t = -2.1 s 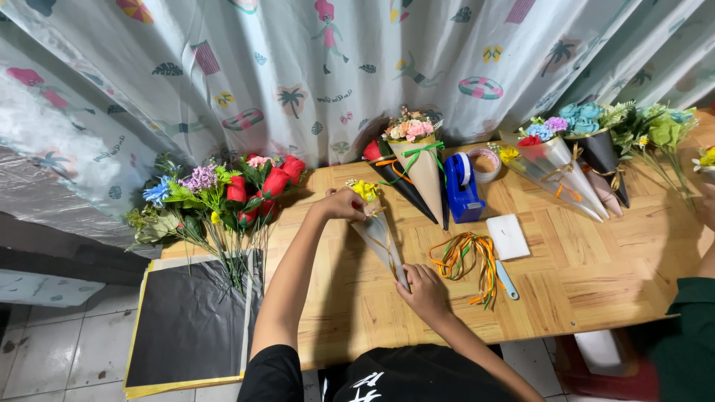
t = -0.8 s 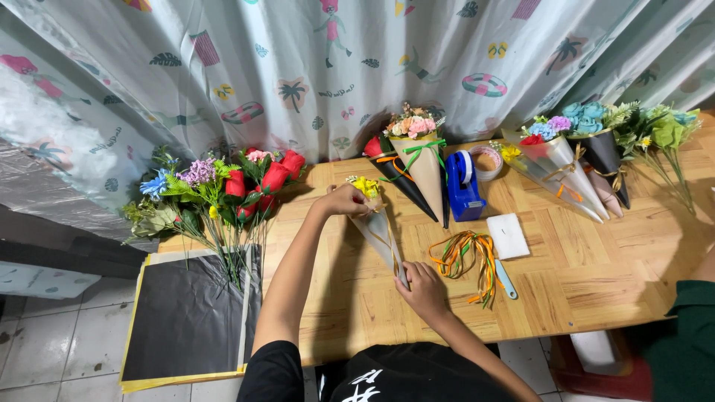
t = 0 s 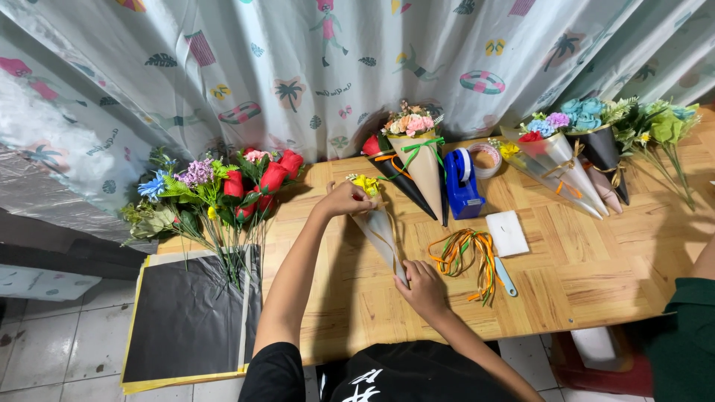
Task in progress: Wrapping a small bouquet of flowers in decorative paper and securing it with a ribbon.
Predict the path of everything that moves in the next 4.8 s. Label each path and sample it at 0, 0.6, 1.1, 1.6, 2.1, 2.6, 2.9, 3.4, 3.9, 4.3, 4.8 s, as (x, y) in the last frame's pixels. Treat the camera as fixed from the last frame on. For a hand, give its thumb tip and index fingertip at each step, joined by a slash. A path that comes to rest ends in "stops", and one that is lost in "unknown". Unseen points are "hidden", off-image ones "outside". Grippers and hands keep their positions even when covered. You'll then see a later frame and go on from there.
small bouquet in translucent cone with gold ribbon: (374, 222) (376, 219) (372, 210) (374, 211) (374, 211) (374, 211) (374, 211) (370, 209) (354, 215) (349, 231) (356, 235)
left hand: (371, 207)/(368, 209) (368, 202)/(367, 203) (351, 196)/(349, 186) (367, 230)/(362, 229) (380, 233)/(377, 227) (367, 235)/(371, 236) (364, 236)/(370, 238) (362, 236)/(368, 233) (316, 208)/(342, 209) (306, 208)/(325, 204) (320, 215)/(334, 213)
right hand: (397, 276)/(404, 266) (400, 276)/(409, 266) (403, 252)/(410, 240) (404, 239)/(407, 242) (387, 257)/(381, 256) (400, 277)/(403, 284) (409, 273)/(417, 262) (402, 266)/(405, 255) (404, 269)/(401, 266) (418, 259)/(415, 254) (427, 255)/(424, 250)

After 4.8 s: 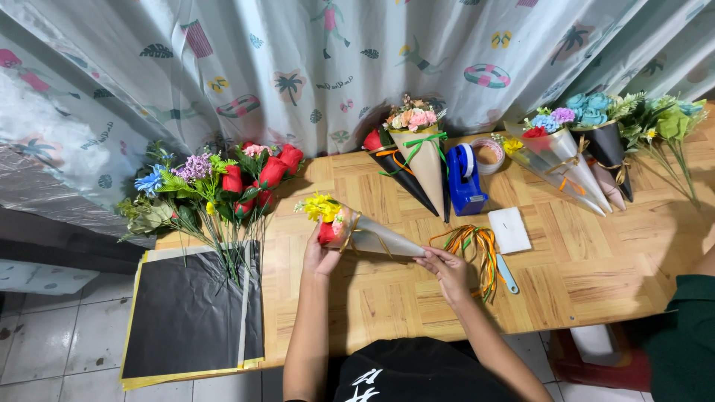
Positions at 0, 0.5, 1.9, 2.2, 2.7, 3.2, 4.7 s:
small bouquet in translucent cone with gold ribbon: (357, 233) (360, 233) (355, 230) (363, 226) (375, 223) stops
left hand: (321, 213)/(335, 211) (321, 214)/(335, 213) (321, 201)/(330, 203) (307, 187)/(317, 177) (340, 194)/(334, 188) (342, 187)/(338, 179) (338, 173)/(340, 163)
right hand: (429, 254)/(426, 248) (440, 247)/(436, 247) (416, 272)/(409, 260) (415, 272)/(412, 260) (418, 269)/(418, 257) stops

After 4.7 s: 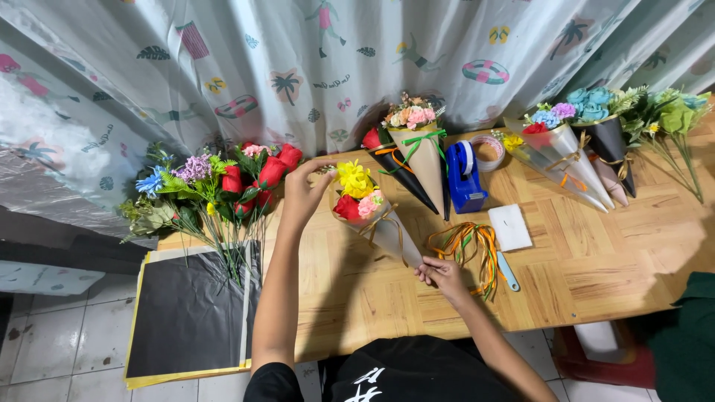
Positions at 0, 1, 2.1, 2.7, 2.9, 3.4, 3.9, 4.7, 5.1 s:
small bouquet in translucent cone with gold ribbon: (374, 219) (378, 217) (365, 229) (375, 225) (376, 226) (347, 216) (347, 208) (358, 204) (358, 206)
left hand: (335, 172)/(337, 162) (339, 196)/(339, 192) (334, 216)/(335, 214) (332, 230)/(339, 233) (336, 236)/(341, 236) (341, 254)/(333, 245) (357, 250)/(352, 243) (343, 250)/(357, 236) (353, 246)/(351, 238)
right hand: (419, 266)/(420, 255) (421, 266)/(421, 255) (416, 264)/(412, 254) (438, 219)/(430, 217) (434, 209)/(429, 215) (387, 188)/(368, 171) (360, 246)/(349, 237) (361, 239)/(361, 239) (365, 238)/(359, 235)

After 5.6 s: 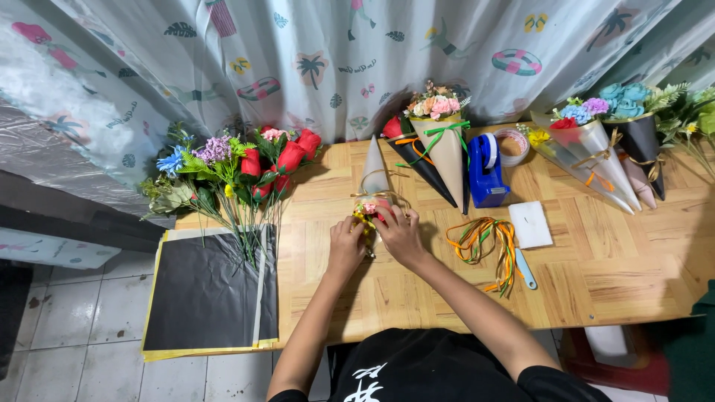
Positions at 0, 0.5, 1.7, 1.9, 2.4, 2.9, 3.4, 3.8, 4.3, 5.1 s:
left hand: (361, 236)/(365, 229) (367, 227)/(362, 226) (368, 222)/(364, 223) (369, 221)/(364, 222) (361, 216)/(359, 219) (370, 217)/(371, 216) (362, 216)/(367, 216) (359, 217)/(366, 216) (362, 219)/(369, 218) (374, 218)/(369, 219)

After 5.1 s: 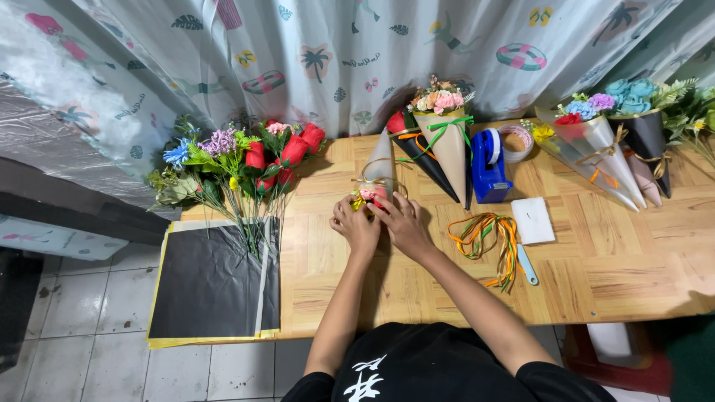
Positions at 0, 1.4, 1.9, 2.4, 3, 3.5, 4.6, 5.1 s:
left hand: (375, 212)/(370, 213) (359, 219)/(364, 213) (374, 226)/(368, 228) (354, 211)/(360, 204) (361, 211)/(362, 204) (365, 215)/(366, 212) (376, 227)/(371, 224) (373, 220)/(372, 219)
right hand: (390, 219)/(370, 206) (392, 214)/(387, 198) (379, 227)/(380, 224) (380, 226)/(383, 223) (387, 215)/(389, 212) (388, 205)/(390, 205) (380, 212)/(386, 213) (384, 220)/(388, 219)

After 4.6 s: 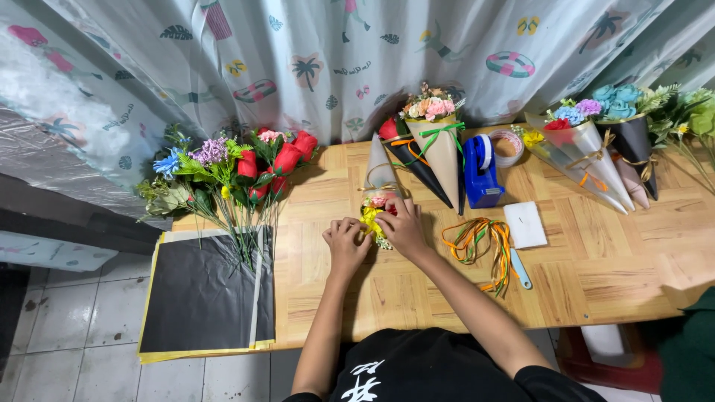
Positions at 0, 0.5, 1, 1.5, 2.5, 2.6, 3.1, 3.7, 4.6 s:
right hand: (376, 219)/(381, 220) (379, 226)/(384, 225) (374, 233)/(382, 227) (380, 229)/(381, 228) (381, 224)/(384, 224) (381, 223)/(384, 223) (374, 224)/(376, 220) (376, 227)/(384, 218) (384, 230)/(375, 225)

